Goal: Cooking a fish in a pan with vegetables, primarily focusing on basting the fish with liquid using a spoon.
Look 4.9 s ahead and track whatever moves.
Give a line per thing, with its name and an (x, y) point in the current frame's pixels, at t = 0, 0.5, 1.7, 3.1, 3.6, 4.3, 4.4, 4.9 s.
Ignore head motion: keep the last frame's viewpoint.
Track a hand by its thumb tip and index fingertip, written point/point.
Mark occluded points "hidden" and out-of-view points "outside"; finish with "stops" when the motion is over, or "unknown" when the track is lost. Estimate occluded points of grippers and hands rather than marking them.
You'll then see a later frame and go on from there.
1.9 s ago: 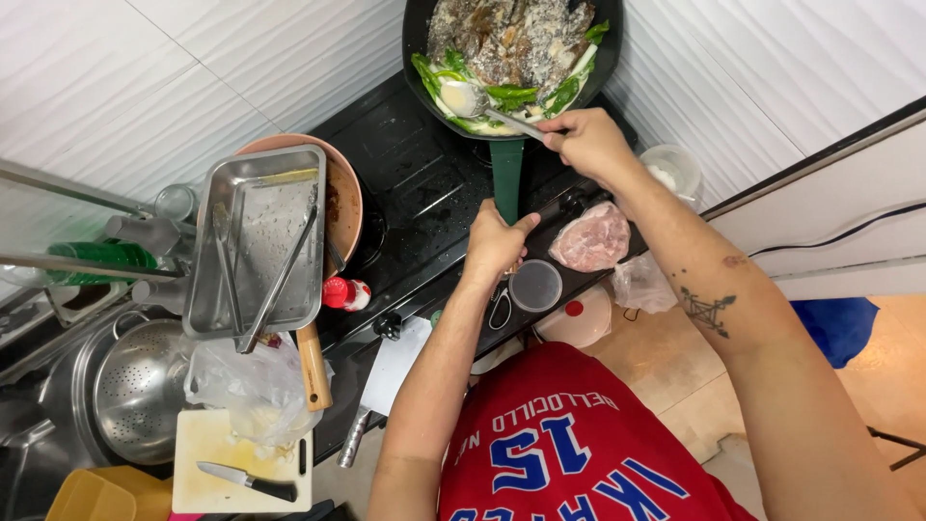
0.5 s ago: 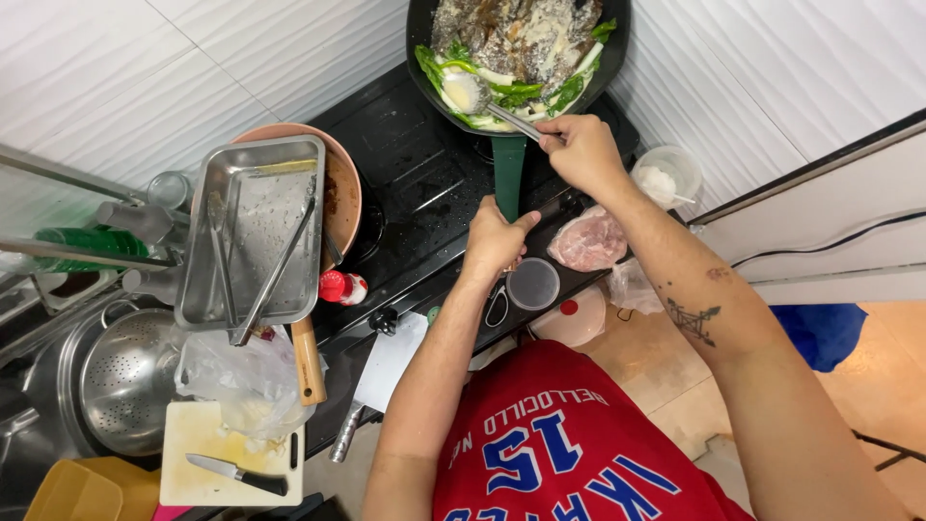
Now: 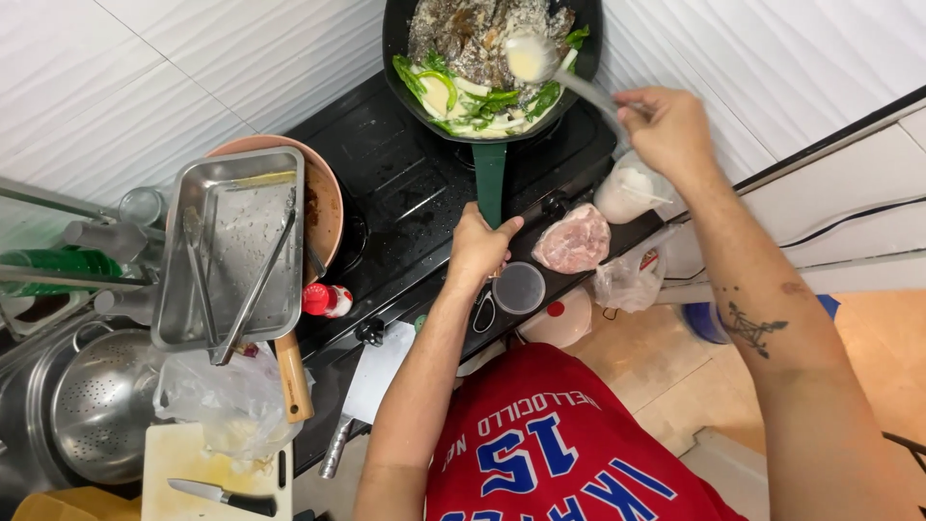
large metal serving spoon: (561, 77) (563, 41) (505, 97) (481, 114) (481, 95) outside (490, 68) (483, 100)
right hand: (620, 116)/(611, 103) (611, 85)/(607, 67) (572, 130)/(567, 117) (539, 139)/(527, 129) (556, 118)/(550, 103) (575, 32)/(569, 11) (559, 93)/(547, 82) (562, 126)/(546, 109)

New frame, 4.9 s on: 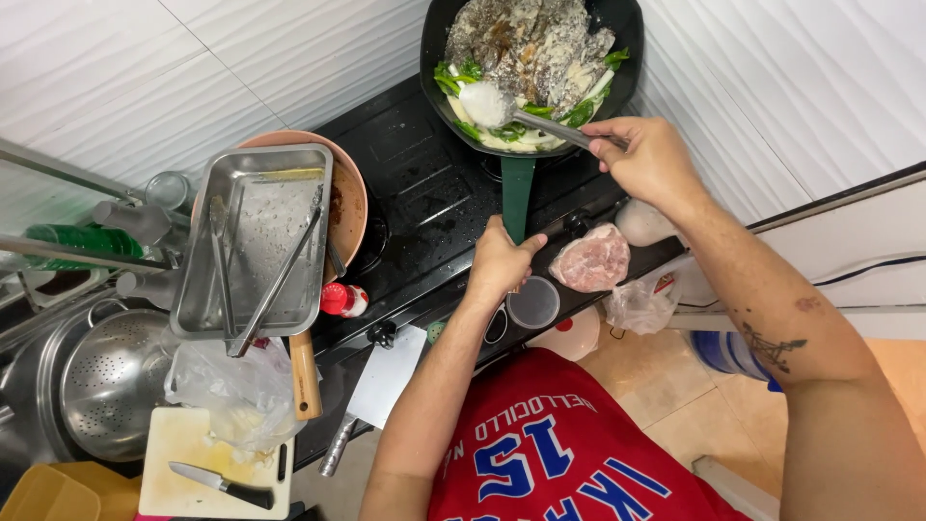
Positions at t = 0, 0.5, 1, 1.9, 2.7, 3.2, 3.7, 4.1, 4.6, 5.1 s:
black frying pan with green handle: (531, 62) (532, 62) (532, 59) (537, 60) (542, 64) (551, 63) (548, 68) (551, 65) (544, 67) (542, 69)
large metal serving spoon: (521, 117) (517, 123) (512, 118) (538, 97) (527, 129) (580, 71) (528, 131) (546, 120) (661, 60) (638, 42)
right hand: (598, 149)/(584, 131) (576, 150)/(565, 135) (583, 143)/(576, 129) (606, 130)/(594, 114) (597, 159)/(590, 144) (637, 121)/(620, 104) (578, 163)/(569, 152) (614, 154)/(607, 138) (722, 98)/(708, 81) (680, 97)/(668, 106)

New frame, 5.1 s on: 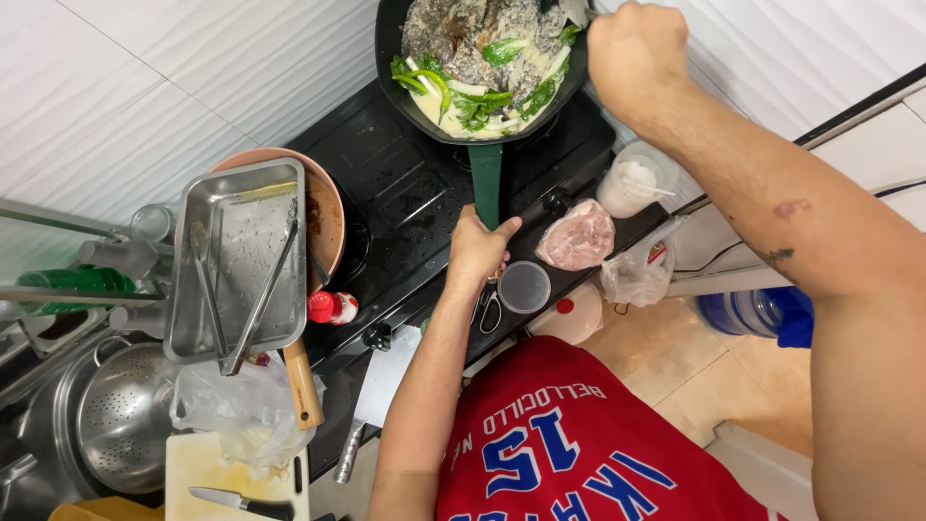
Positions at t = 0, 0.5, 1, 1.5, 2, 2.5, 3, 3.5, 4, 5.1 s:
black frying pan with green handle: (485, 51) (476, 53) (476, 39) (480, 27) (473, 31) (468, 37) (467, 38) (478, 39) (478, 49) (483, 47)
large metal serving spoon: (580, 12) (607, 21) (475, 124) (465, 139) (459, 137) (459, 140) (457, 145) (461, 141) (488, 113) (476, 126)
long green chili pepper: hidden hidden hidden hidden hidden (540, 0) (422, 78) stops
left hand: (517, 219)/(496, 218) (511, 222)/(488, 216) (504, 207)/(439, 168) (487, 222)/(495, 180) (477, 233)/(491, 174) (477, 230)/(490, 176) (475, 230)/(488, 175) (487, 214)/(473, 179) (503, 217)/(473, 206) (503, 217)/(479, 208)
right hand: (629, 61)/(619, 72) (656, 36)/(669, 27) (541, 176)/(536, 151) (521, 119)/(522, 123) (592, 17)/(592, 23) outside (436, 43)/(449, 24) (480, 171)/(488, 189) (547, 129)/(556, 125) (529, 145)/(518, 133)

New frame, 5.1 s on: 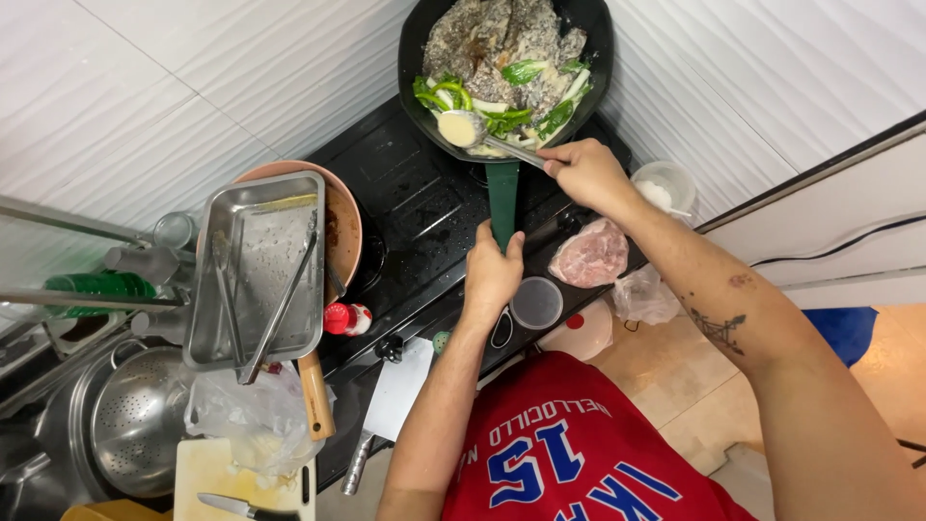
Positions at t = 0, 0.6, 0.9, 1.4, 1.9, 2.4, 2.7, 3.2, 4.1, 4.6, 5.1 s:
large metal serving spoon: (495, 143) (554, 56) (530, 63) (496, 135) (517, 90) (595, 11) (504, 116) (501, 134) (492, 120) (486, 111) (490, 144)
left hand: (520, 234)/(495, 223) (518, 232)/(500, 223) (517, 232)/(499, 223) (520, 233)/(494, 222) (521, 233)/(494, 221) (517, 232)/(498, 224) (517, 232)/(498, 222) (519, 233)/(493, 221) (515, 232)/(496, 221) (512, 229)/(486, 223) (400, 273)/(385, 244)
right hand: (547, 163)/(536, 151) (602, 89)/(590, 70) (580, 100)/(570, 83) (552, 163)/(541, 153) (581, 116)/(576, 103) (633, 40)/(613, 18) (564, 138)/(548, 129) (559, 157)/(548, 148) (638, 59)/(596, 2) (556, 132)/(543, 117) (550, 160)/(540, 150)

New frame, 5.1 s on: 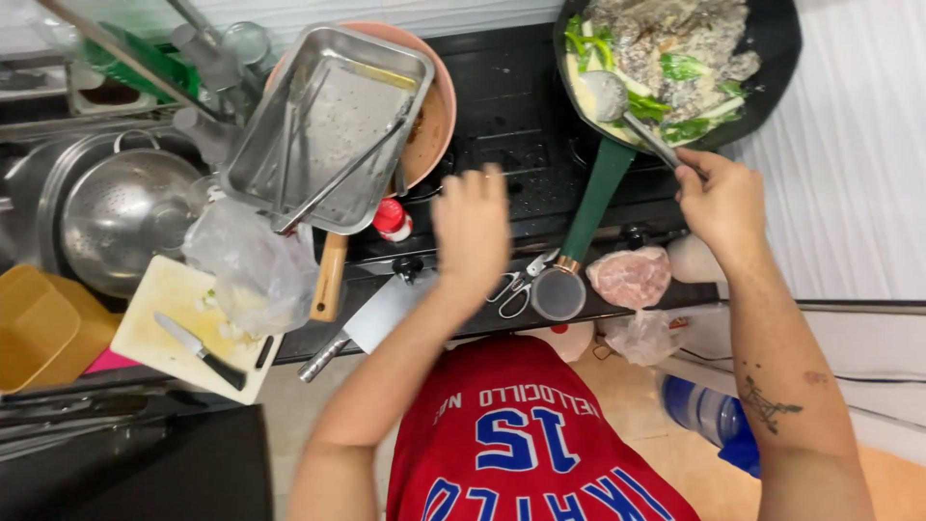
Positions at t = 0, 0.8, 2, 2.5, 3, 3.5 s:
large metal serving spoon: (632, 123) (641, 119) (664, 120) (710, 114) (717, 117) (755, 106)
small metal spoon: (399, 177) hidden (418, 112) (566, 101) (616, 104) (627, 98)
left hand: (489, 204)/(490, 168) (412, 188)/(420, 198) (421, 141)/(430, 135) (544, 130)/(550, 131) (595, 124)/(604, 124) (599, 123)/(604, 126)
right hand: (684, 170)/(677, 154) (682, 171)/(675, 155) (717, 173)/(712, 156) (760, 173)/(759, 157) (763, 186)/(761, 163) (793, 184)/(794, 160)

